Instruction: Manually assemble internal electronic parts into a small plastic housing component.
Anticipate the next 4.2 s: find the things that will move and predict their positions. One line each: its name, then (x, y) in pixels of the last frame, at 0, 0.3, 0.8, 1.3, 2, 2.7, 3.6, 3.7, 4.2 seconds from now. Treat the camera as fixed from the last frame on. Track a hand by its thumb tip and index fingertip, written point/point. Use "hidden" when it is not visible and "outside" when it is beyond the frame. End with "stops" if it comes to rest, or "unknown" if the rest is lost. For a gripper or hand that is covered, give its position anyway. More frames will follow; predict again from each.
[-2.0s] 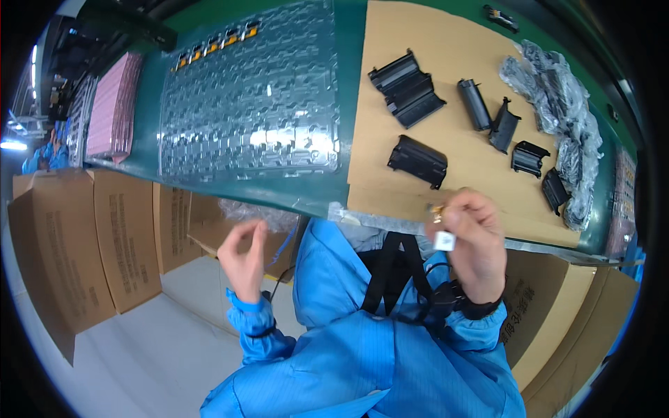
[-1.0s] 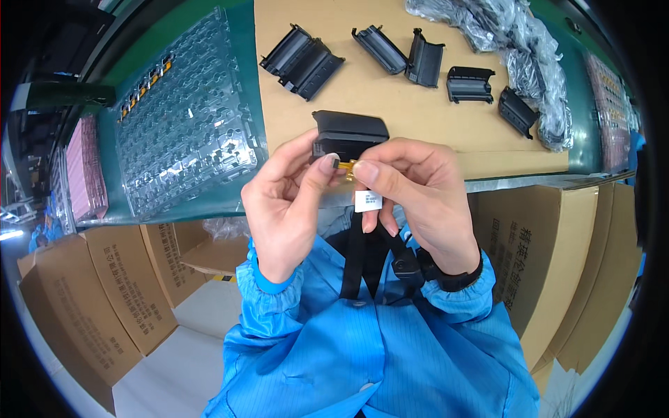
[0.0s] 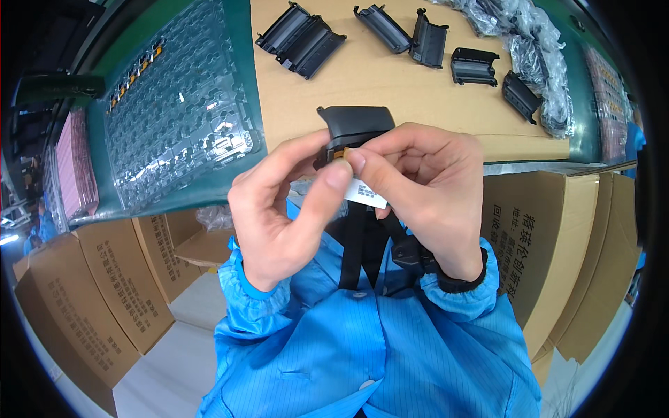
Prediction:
black plastic housing: (356, 125) (337, 121) (344, 124) (334, 129) (340, 130) (351, 118) stops
orange flex cable with small display: (353, 173) (337, 157) (341, 158) (331, 155) (335, 164) (349, 136) (354, 153) (361, 151) (336, 149)
left hand: (333, 169)/(328, 129) (301, 158)/(297, 125) (306, 163)/(306, 129) (279, 146)/(301, 131) (306, 140)/(305, 130) (321, 123)/(297, 116) (337, 144)/(342, 133) (345, 148)/(353, 138) (302, 162)/(306, 146)
right hand: (355, 158)/(354, 158) (364, 154)/(382, 117) (328, 157)/(331, 129) (359, 134)/(344, 149) (369, 135)/(349, 142) (365, 150)/(355, 159) (354, 158)/(350, 164) (353, 162)/(353, 168) (350, 162)/(350, 173)

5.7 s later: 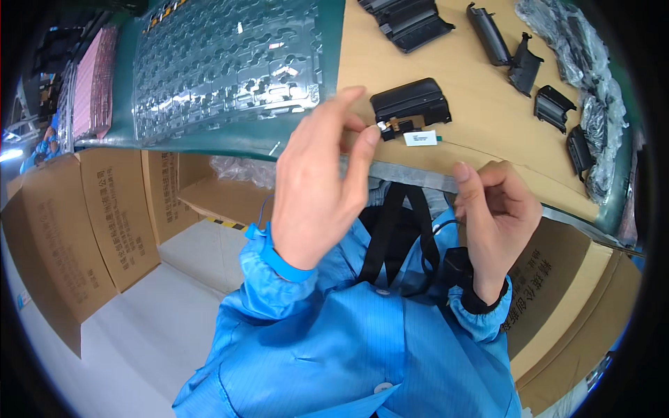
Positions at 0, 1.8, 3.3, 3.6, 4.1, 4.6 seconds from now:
black plastic housing: (411, 106) (383, 124) outside stops
orange flex cable with small display: (410, 131) (407, 144) hidden hidden hidden hidden
left hand: (363, 140)/(358, 99) (390, 140)/(389, 104) (337, 170)/(327, 138) (272, 178)/(268, 161) (216, 203)/(215, 191) (220, 168)/(204, 135)
right hand: (452, 163)/(463, 188) (436, 150)/(423, 137) outside (472, 124)/(458, 96) (256, 231)/(240, 191) (383, 84)/(391, 61)

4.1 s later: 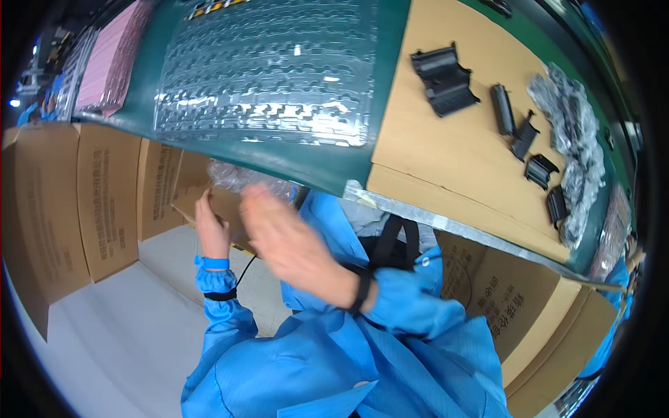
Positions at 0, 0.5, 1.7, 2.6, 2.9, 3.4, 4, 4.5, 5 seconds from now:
black plastic housing: (452, 93) (452, 93) (443, 162) (457, 149) (457, 149) (457, 149) (457, 149) (457, 149) (450, 155)
orange flex cable with small display: outside outside outside (395, 232) (408, 198) (396, 194) (485, 193) (488, 207) (483, 210)
left hand: (213, 212)/(214, 200) (252, 183)/(247, 149) outside (390, 268)/(398, 283) (388, 218)/(389, 197) (383, 216)/(387, 199) (234, 203)/(230, 197) (428, 149)/(407, 133) (444, 154)/(433, 124)
right hand: (263, 248)/(256, 207) (420, 141)/(431, 125) (424, 172)/(472, 163) (406, 219)/(391, 214) (426, 193)/(414, 179) (409, 199)/(406, 185) (504, 188)/(489, 183) (503, 203)/(491, 195) (496, 212)/(488, 201)

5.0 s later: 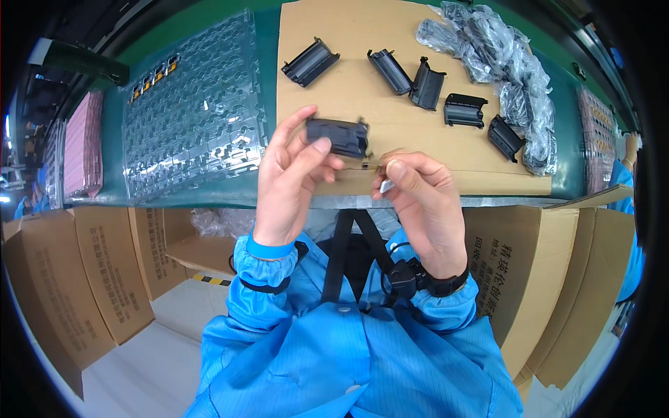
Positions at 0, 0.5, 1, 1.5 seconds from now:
black plastic housing: (338, 137) (325, 161) (315, 138) (336, 144)
orange flex cable with small display: (383, 173) (363, 178) (320, 189) (327, 185)
left hand: (326, 138)/(319, 117) (319, 178)/(311, 134) (307, 166)/(291, 136) (318, 186)/(304, 145)
right hand: (399, 170)/(387, 163) (383, 175)/(370, 162) (338, 193)/(341, 179) (340, 179)/(353, 166)

